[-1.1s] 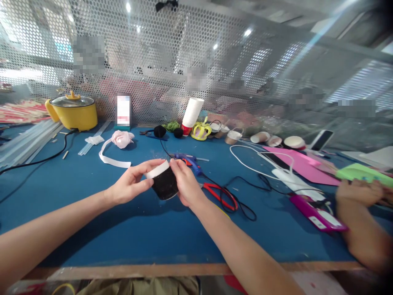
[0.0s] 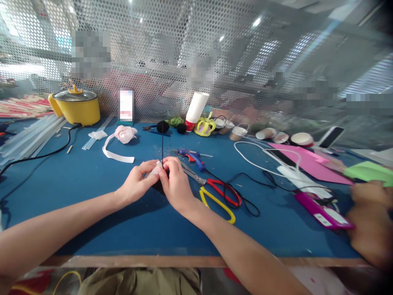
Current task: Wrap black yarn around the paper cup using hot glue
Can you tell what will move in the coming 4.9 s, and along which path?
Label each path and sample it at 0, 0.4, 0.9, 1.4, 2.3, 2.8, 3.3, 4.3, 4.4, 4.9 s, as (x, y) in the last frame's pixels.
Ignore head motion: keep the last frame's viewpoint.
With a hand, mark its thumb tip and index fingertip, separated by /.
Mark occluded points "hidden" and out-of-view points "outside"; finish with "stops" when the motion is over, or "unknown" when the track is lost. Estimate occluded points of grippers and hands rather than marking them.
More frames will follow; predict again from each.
paper cup wrapped in black yarn: (159, 179) (167, 184) (176, 198) (171, 185) (164, 175) stops
blue hot glue gun: (193, 157) (193, 157) (193, 157) (190, 154) (197, 156) (192, 168) (191, 169) (188, 170) (186, 172) (190, 168)
black yarn strand: (163, 156) (171, 153) (154, 168) (154, 168) (147, 164) stops
left hand: (163, 173)/(167, 173) (163, 182)/(168, 181) (172, 199)/(168, 205) (165, 184)/(164, 186) (157, 176)/(156, 179) (156, 174)/(155, 178) (157, 173)/(155, 178) (156, 172)/(156, 177) (156, 172)/(156, 177) (155, 175)/(155, 178)
right hand: (161, 167)/(163, 171) (168, 155)/(169, 158) (138, 149)/(143, 150) (191, 152)/(194, 153) (186, 167)/(187, 170) (186, 178)/(191, 188) (184, 177)/(191, 187) (183, 181)/(187, 188) (182, 181)/(186, 188) (184, 178)/(192, 188)

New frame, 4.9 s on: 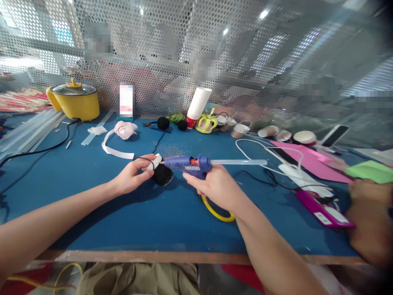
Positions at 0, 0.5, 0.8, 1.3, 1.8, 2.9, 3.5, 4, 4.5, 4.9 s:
blue hot glue gun: (191, 165) (192, 164) (192, 165) (192, 164) (188, 169) (194, 161) (193, 163) (192, 164) (193, 159) (199, 143)
right hand: (184, 175)/(192, 185) (185, 174)/(194, 184) (185, 174)/(192, 183) (185, 174)/(192, 183) (184, 178)/(189, 189) (186, 171)/(192, 179) (185, 173)/(192, 183) (184, 175)/(191, 185) (185, 169)/(191, 178) (193, 152)/(196, 154)

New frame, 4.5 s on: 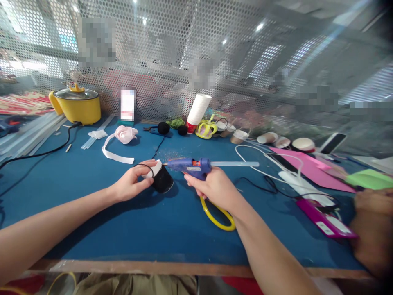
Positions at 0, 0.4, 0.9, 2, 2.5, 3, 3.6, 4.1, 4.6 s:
paper cup wrapped in black yarn: (161, 178) (161, 177) (161, 177) (163, 182) (165, 185) (165, 184) (162, 185) (159, 184) (158, 185)
blue hot glue gun: (193, 166) (198, 150) (185, 156) (190, 162) stops
black yarn strand: (146, 165) (147, 165) (147, 165) (168, 158) (170, 161) (170, 162) (163, 165) (161, 164) (160, 166)
left hand: (155, 180)/(153, 183) (155, 179)/(153, 182) (154, 181)/(153, 184) (158, 180)/(158, 184) (159, 184)/(167, 178) (158, 184)/(166, 180) (161, 189)/(159, 185) (150, 166)/(148, 168) (154, 171)/(148, 171)
right hand: (185, 176)/(191, 185) (193, 158)/(196, 160) (184, 155)/(188, 155) (171, 162)/(170, 163) (171, 164)/(171, 166) (171, 164)/(170, 169) (168, 168)/(169, 170) (167, 170)/(168, 172) (166, 172)/(166, 174)

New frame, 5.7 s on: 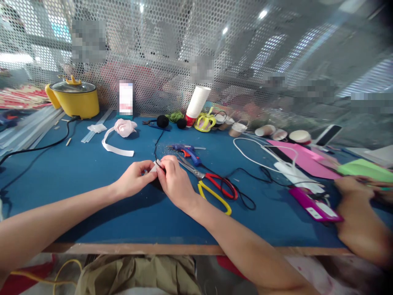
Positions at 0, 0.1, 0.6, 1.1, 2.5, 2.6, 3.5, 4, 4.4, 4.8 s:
paper cup wrapped in black yarn: (158, 176) (158, 176) (169, 182) (168, 178) (162, 169) (161, 169) (162, 170) stops
blue hot glue gun: (187, 152) (187, 152) (187, 152) hidden (190, 158) (189, 160) (190, 160) (190, 160) (188, 163) (186, 164)
left hand: (159, 171)/(155, 178) (159, 171)/(155, 178) (161, 181)/(155, 185) (161, 180)/(154, 183) (156, 168)/(151, 172) stops
right hand: (159, 168)/(159, 169) (161, 167)/(161, 168) (146, 149)/(149, 151) (167, 138)/(167, 144) (188, 170)/(191, 174) (188, 171)/(190, 175) (189, 170)/(190, 173) (189, 171)/(190, 174) (188, 173)/(189, 177) (187, 173)/(189, 180)

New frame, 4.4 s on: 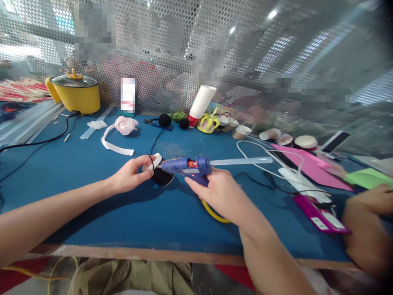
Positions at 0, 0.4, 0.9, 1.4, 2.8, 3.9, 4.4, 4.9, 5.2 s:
blue hot glue gun: (190, 166) (188, 168) (195, 159) (196, 160) (197, 158) (196, 164) (197, 160) (196, 156) (196, 156)
right hand: (189, 176)/(190, 181) (189, 177)/(190, 184) (191, 171)/(195, 178) (191, 172)/(196, 179) (190, 170)/(196, 175) (190, 176)/(199, 187) (190, 174)/(197, 182) (190, 169)/(197, 176) (190, 168)/(197, 177)

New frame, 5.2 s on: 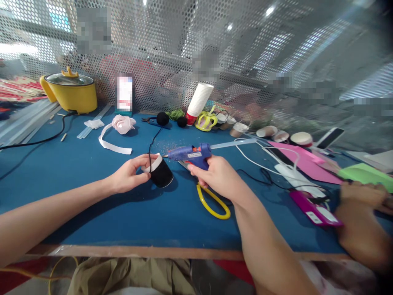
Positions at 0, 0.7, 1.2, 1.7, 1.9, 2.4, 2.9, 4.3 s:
blue hot glue gun: (193, 153) (206, 138) (184, 146) (196, 151) stops
black yarn strand: (150, 157) (150, 157) (157, 156) (166, 145) (166, 149) (166, 151) (168, 149) (166, 151)
left hand: (152, 175)/(145, 174) (151, 175)/(146, 174) (150, 180)/(153, 183) (151, 173)/(155, 171) (153, 170)/(160, 164) (156, 171)/(160, 169) (154, 174)/(151, 175) (157, 176)/(159, 172)
right hand: (188, 166)/(195, 174) (199, 145)/(201, 151) (181, 145)/(184, 150) (163, 154)/(164, 158) (169, 154)/(173, 159) (169, 154)/(169, 158) (168, 154)/(169, 161) (165, 159)/(165, 163)

